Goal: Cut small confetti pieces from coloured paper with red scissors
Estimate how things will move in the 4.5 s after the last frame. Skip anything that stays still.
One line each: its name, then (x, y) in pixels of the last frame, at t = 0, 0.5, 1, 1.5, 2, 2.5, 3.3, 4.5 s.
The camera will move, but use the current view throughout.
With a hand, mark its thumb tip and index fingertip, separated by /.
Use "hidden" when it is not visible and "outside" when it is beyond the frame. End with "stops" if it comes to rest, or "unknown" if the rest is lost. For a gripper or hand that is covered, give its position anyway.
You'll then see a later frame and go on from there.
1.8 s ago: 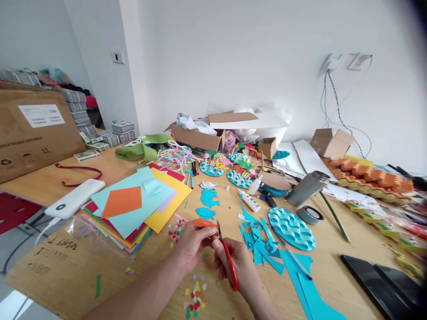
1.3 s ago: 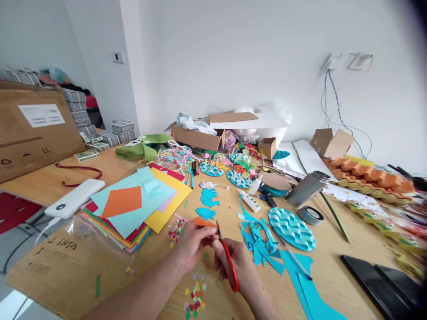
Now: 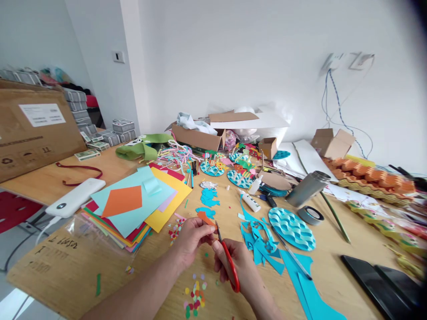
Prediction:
orange paper strip: (206, 219) (208, 217) (209, 217) (212, 217) (213, 217) (215, 216) (217, 216) (222, 218)

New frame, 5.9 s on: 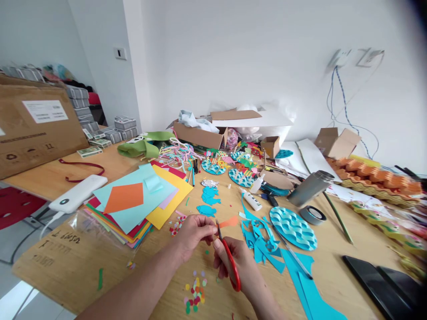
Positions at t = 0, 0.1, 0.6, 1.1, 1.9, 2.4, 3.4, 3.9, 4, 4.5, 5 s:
orange paper strip: (230, 222) (229, 222) (232, 231) (232, 229) (233, 235) (233, 239) stops

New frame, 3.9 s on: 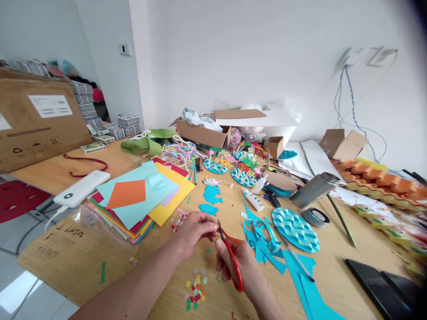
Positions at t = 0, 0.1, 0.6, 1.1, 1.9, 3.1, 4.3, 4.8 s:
red-handled scissors: (231, 256) (231, 256) (230, 256) (231, 256) (230, 255) (250, 249) (257, 240) (256, 240)
orange paper strip: (234, 240) (234, 240) (234, 241) (234, 241) (233, 242) (216, 227) (242, 217) (239, 217)
left hand: (219, 227)/(217, 227) (219, 226)/(217, 228) (218, 227)/(216, 228) (218, 226)/(216, 227) (218, 225)/(216, 227) (210, 213)/(209, 214) (198, 272)/(200, 273) (202, 273)/(202, 271)
right hand: (211, 240)/(219, 263) (210, 241)/(220, 263) (211, 242)/(218, 262) (211, 242)/(220, 263) (211, 240)/(218, 266) (228, 231)/(237, 239) (240, 227)/(247, 228) (238, 226)/(246, 228)

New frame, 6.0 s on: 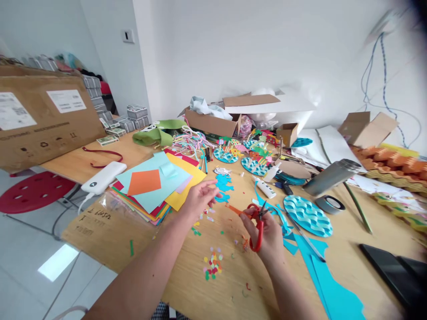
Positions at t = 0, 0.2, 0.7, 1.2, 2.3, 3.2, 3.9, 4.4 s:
orange paper strip: (235, 210) (242, 207) (240, 208) (237, 212) (240, 224) stops
left hand: (218, 190)/(218, 183) (196, 176)/(197, 177) (195, 177)/(195, 178) (224, 196)/(223, 193) (211, 188)/(210, 183) (218, 227)/(221, 231) (222, 233)/(221, 235) (221, 230)/(223, 233)
right hand: (241, 214)/(246, 214) (248, 211)/(253, 211) (247, 211)/(250, 211) (244, 215)/(246, 215) (250, 219)/(249, 223) (255, 214)/(255, 214) (254, 214)/(253, 215) (254, 214)/(252, 217)

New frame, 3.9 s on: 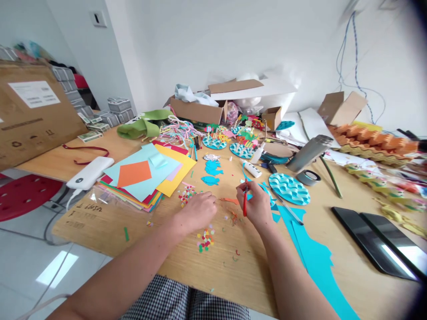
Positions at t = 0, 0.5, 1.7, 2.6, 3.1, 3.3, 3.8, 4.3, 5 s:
red-handled scissors: (245, 199) (244, 201) (238, 202) (234, 204) (236, 203) (235, 203) (238, 205) (235, 205) (227, 214)
left hand: (213, 212)/(212, 214) (212, 209)/(214, 211) (218, 196)/(217, 189) (217, 199)/(216, 203) (218, 197)/(216, 200) (218, 200)/(217, 203) (221, 199)/(217, 202) (217, 200)/(217, 204) (217, 191)/(216, 193)
right hand: (241, 191)/(240, 191) (240, 191)/(239, 193) (222, 196)/(225, 196) (221, 197)/(226, 201) (221, 196)/(226, 198) (219, 197)/(226, 199) (220, 196)/(225, 198) (219, 195)/(225, 200) (211, 206)/(216, 215)

